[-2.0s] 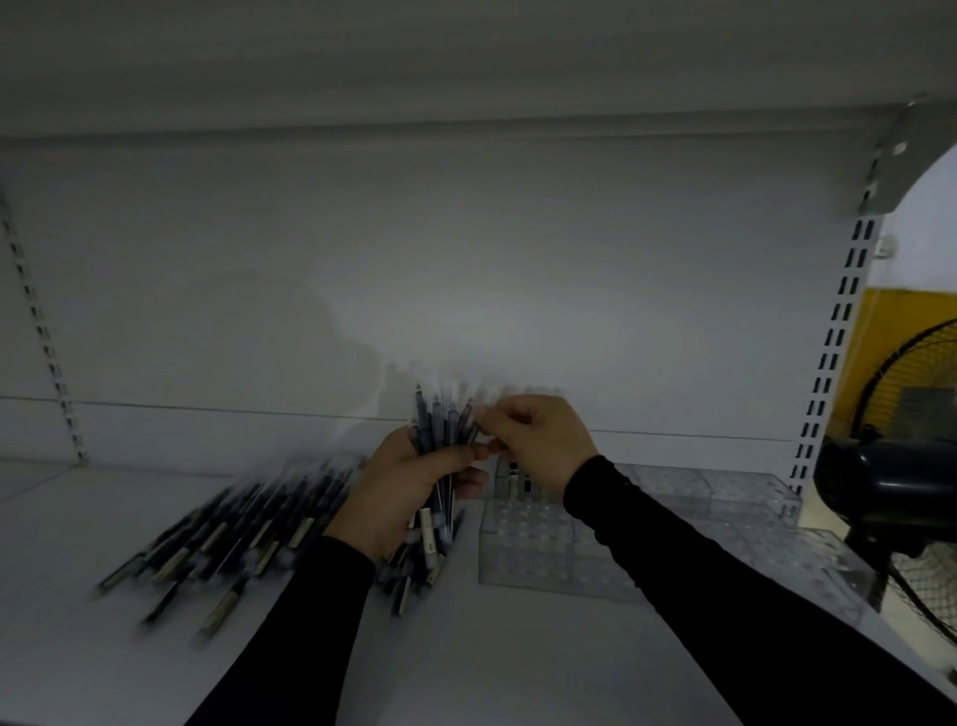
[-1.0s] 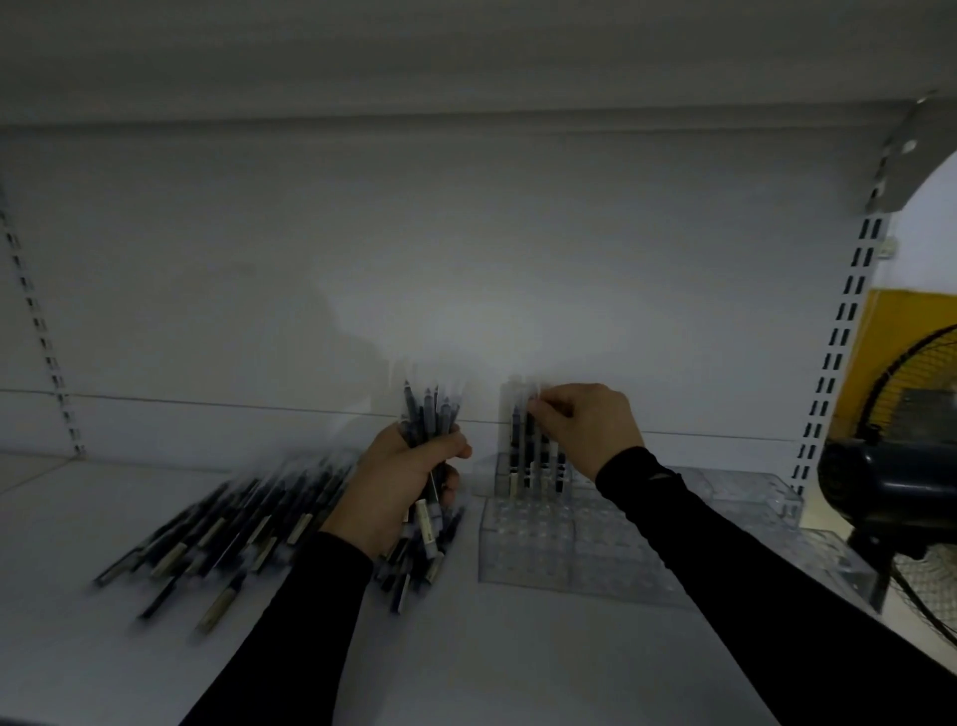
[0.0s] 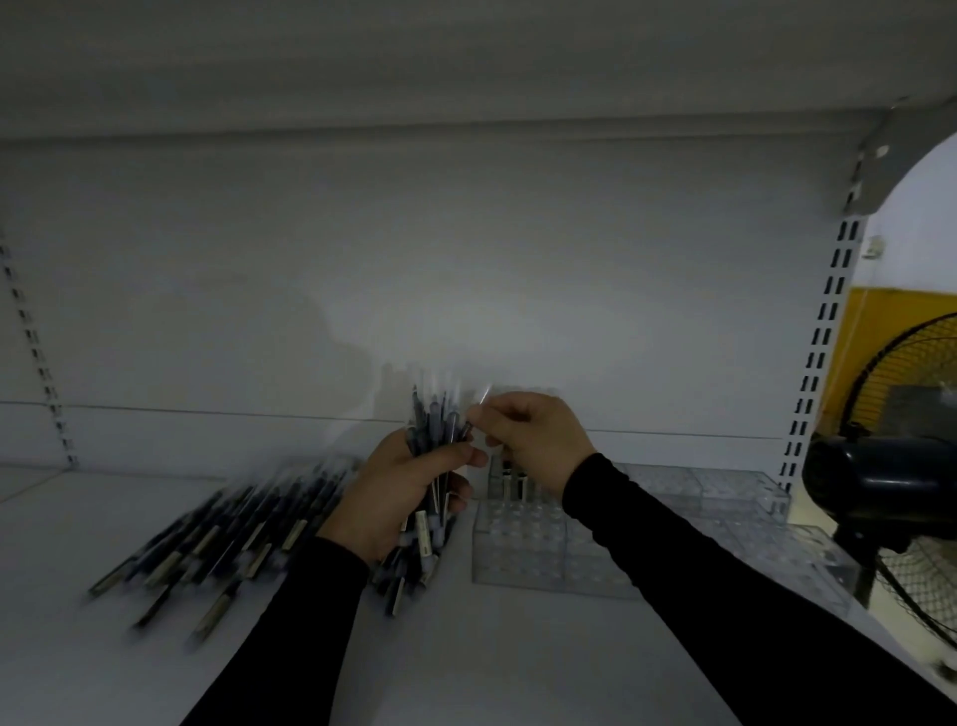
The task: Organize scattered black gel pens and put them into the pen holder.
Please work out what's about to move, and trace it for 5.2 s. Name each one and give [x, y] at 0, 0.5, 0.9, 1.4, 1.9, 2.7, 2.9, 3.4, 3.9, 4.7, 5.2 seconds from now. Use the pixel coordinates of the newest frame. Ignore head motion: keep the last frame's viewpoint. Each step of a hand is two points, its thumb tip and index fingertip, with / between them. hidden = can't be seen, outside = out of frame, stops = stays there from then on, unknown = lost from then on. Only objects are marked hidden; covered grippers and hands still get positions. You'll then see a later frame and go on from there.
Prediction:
black gel pen: [464, 437] [556, 410] [543, 425] [537, 449] hidden hidden hidden hidden hidden hidden hidden
black gel pen: hidden hidden hidden hidden [462, 444] [567, 422] [561, 431] [556, 449] hidden hidden hidden
black gel pen: hidden hidden hidden hidden hidden hidden hidden hidden [467, 443] [517, 427] [508, 451]
left hand: [468, 443]/[475, 439] [453, 434]/[446, 455] [455, 435]/[447, 461] [461, 440]/[457, 464] [477, 450]/[481, 463] [464, 435]/[450, 467] [466, 437]/[453, 467] [464, 440]/[463, 470] [480, 446]/[491, 451] [459, 436]/[451, 468] [463, 435]/[460, 466]
right hand: [471, 406]/[473, 418] [570, 357]/[567, 361] [548, 380]/[549, 379] [540, 410]/[549, 427] [476, 419]/[474, 430] [580, 368]/[577, 375] [566, 385]/[566, 391] [561, 398]/[568, 415] [477, 416]/[475, 428] [521, 383]/[523, 389] [506, 419]/[526, 447]

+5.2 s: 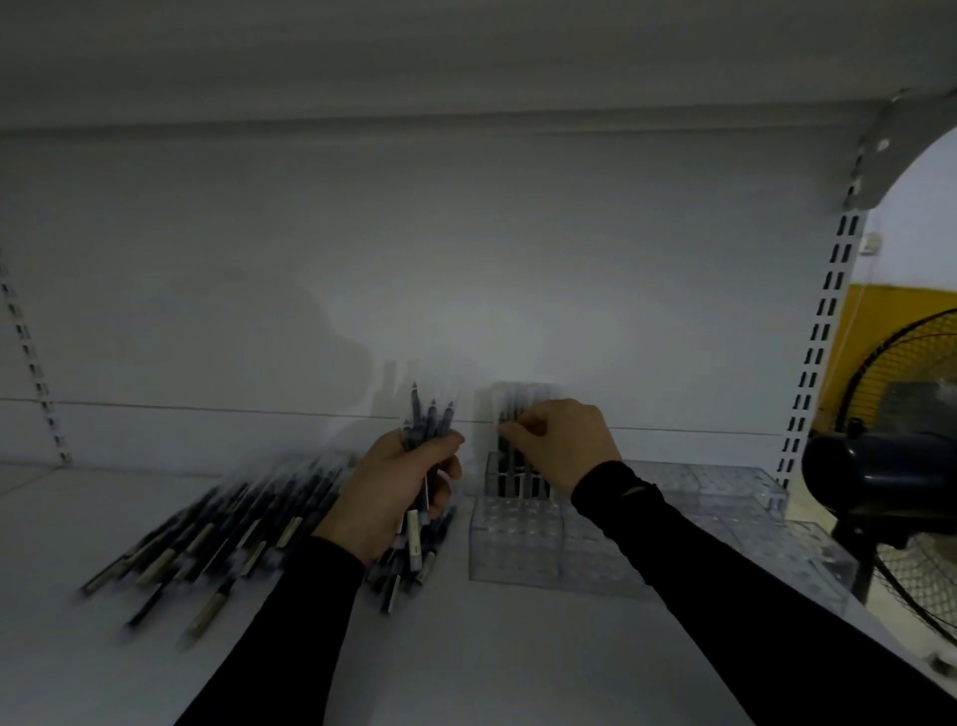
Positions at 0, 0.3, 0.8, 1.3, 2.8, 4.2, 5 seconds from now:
black gel pen: hidden [459, 443] [525, 399] [530, 422] hidden hidden hidden
black gel pen: hidden hidden hidden hidden hidden [487, 423] [555, 442]
left hand: [460, 431]/[457, 463] [475, 445]/[477, 469] [456, 430]/[466, 458] [450, 435]/[451, 451] [447, 428]/[436, 455] [469, 436]/[478, 445] [448, 424]/[459, 441]
right hand: [503, 415]/[523, 444] [468, 412]/[471, 440] [557, 353]/[548, 367] [531, 376]/[533, 383] [572, 350]/[566, 360] [510, 387]/[503, 402] [560, 399]/[558, 401]

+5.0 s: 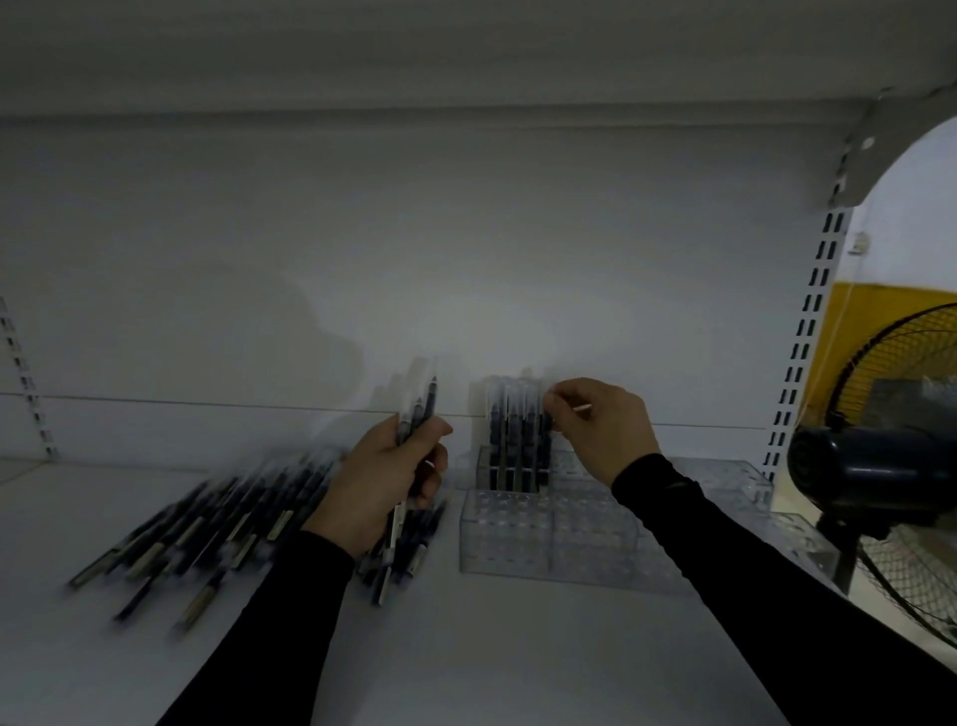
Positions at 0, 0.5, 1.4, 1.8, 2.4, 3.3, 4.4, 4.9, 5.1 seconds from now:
bunch of black gel pens: [410, 454] [423, 450] [415, 449] [423, 446] [424, 447] [441, 445] hidden hidden hidden
black gel pen: hidden hidden [581, 389] [566, 404] [563, 418] hidden [564, 441] stops
black gel pen: hidden hidden hidden hidden hidden [468, 432] [577, 400] [572, 440] [571, 439]
left hand: [439, 418]/[450, 435] [451, 418]/[471, 427] [442, 441]/[448, 430] [445, 431]/[457, 409] [443, 430]/[457, 424] [473, 443]/[491, 418] [438, 432]/[440, 426] [448, 432]/[454, 420] [449, 433]/[455, 424]
right hand: [550, 393]/[549, 395] [544, 392]/[549, 406] [596, 347]/[589, 363] [580, 364]/[575, 372] [570, 377]/[568, 395] [471, 394]/[462, 410] [578, 370]/[580, 370] [572, 411]/[577, 426] [575, 413]/[586, 428]

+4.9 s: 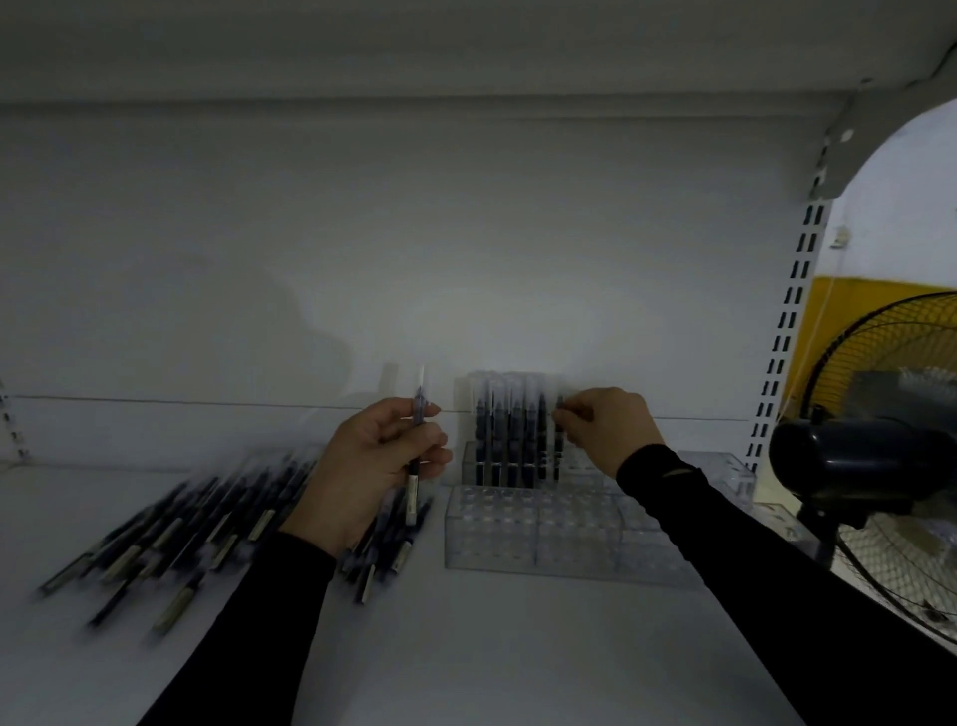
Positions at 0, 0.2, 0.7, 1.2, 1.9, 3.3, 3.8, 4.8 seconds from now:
pile of black gel pens: [224, 525] [224, 525] [224, 525] [224, 525] [224, 525] [246, 523] [260, 516] [260, 517]
bunch of black gel pens: hidden hidden hidden hidden hidden hidden [194, 510] [142, 482]
black gel pen: [417, 446] [419, 444] [474, 433] [590, 387] [579, 419] [577, 428] stops
left hand: [432, 428]/[438, 416] [433, 429]/[439, 419] [492, 430]/[494, 416] [419, 479]/[388, 446] [426, 506]/[394, 457] [218, 496]/[171, 464] [255, 484]/[194, 484] [195, 468]/[173, 474]
right hand: [558, 405]/[563, 420] [560, 407]/[571, 422] [481, 384]/[478, 405] [604, 330]/[600, 338] [580, 374]/[587, 401] [273, 530]/[309, 469] [279, 523]/[320, 472] [289, 488]/[318, 477]

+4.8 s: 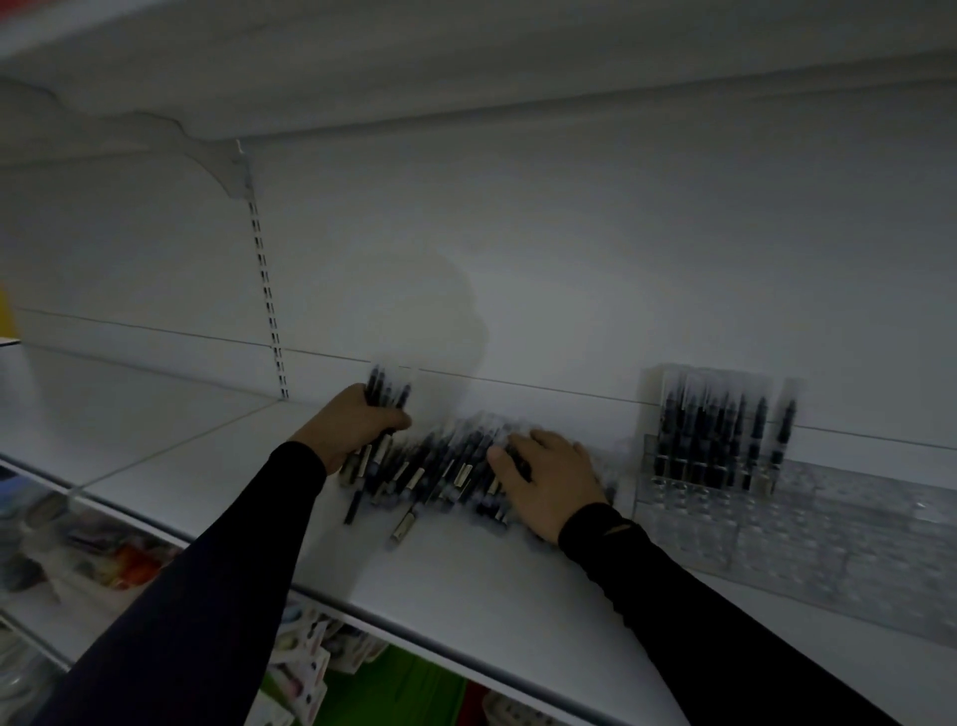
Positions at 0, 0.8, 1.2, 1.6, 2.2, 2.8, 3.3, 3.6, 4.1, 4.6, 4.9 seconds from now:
bunch of black gel pens: [377, 424] [589, 431] [620, 429] [628, 427] [624, 428] [631, 432] [629, 419] stops
black gel pen: hidden [625, 431] [807, 389] [841, 399] [809, 436] [810, 446] [841, 442] [841, 442] [841, 442] hidden hidden
black gel pen: hidden hidden hidden hidden hidden hidden [662, 489] [693, 488] [804, 404] [763, 402] [749, 441]
left hand: [412, 419]/[396, 421] [656, 425]/[665, 381] [672, 393]/[662, 389] [668, 384]/[668, 397] [667, 389]/[657, 394] [685, 403]/[665, 398] [683, 388]/[653, 380] [679, 385]/[661, 372] [666, 388]/[650, 383] stops
right hand: [490, 448]/[503, 443] [633, 377]/[634, 411] [826, 348]/[812, 354] [864, 357]/[858, 353] [814, 400]/[814, 395] [817, 413]/[821, 421] [662, 463]/[685, 461] [677, 469]/[688, 443] [802, 390]/[804, 385] [765, 393]/[769, 392] [752, 425]/[756, 427]

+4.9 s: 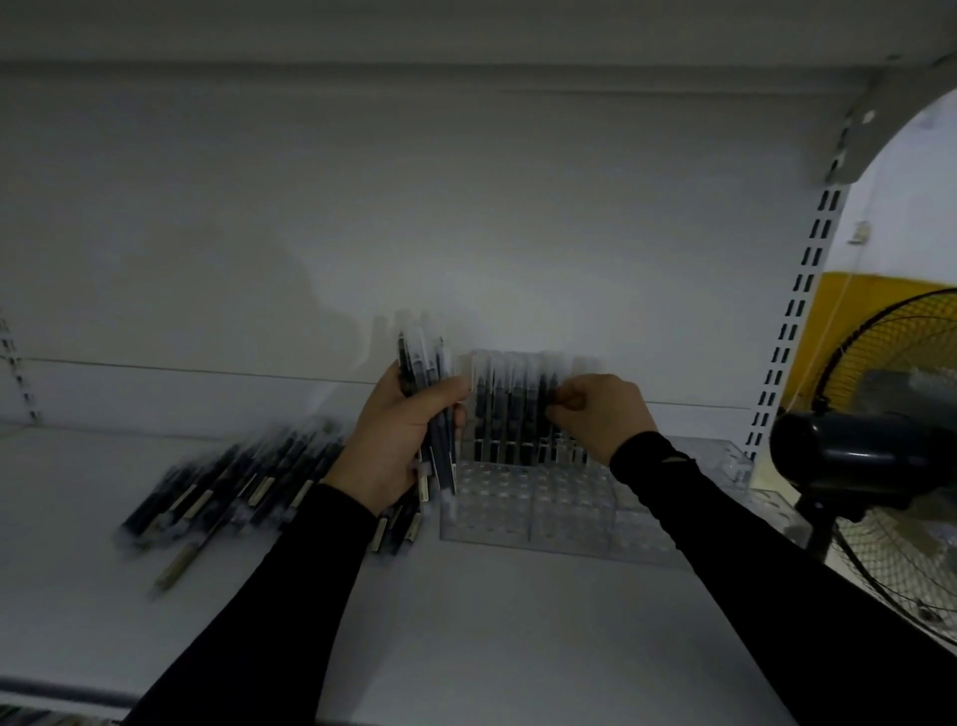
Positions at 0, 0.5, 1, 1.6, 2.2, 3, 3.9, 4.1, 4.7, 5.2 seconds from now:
bunch of black gel pens: [429, 413] [446, 423] [458, 430] [448, 432] [448, 433] [452, 435] [458, 443] [458, 443] [454, 443] [448, 439]
black gel pen: hidden hidden [490, 438] [580, 377] [574, 407] [570, 416] hidden hidden hidden hidden
black gel pen: hidden hidden hidden hidden hidden hidden [482, 447] [482, 444] [512, 409] [596, 384]
left hand: [465, 380]/[453, 373] [486, 399]/[482, 388] [504, 412]/[506, 389] [486, 405]/[479, 398] [486, 407]/[479, 405] [488, 415]/[486, 410] [500, 428]/[512, 392] [499, 429]/[511, 389] [493, 428]/[501, 394] [488, 412]/[486, 408]
right hand: [550, 402]/[556, 403] [547, 378]/[553, 396] [511, 379]/[512, 394] [602, 332]/[602, 340] [576, 365]/[577, 378] [572, 374]/[578, 394] [493, 398]/[492, 408] [486, 399]/[488, 413] [542, 353]/[536, 370] [615, 339]/[612, 348]

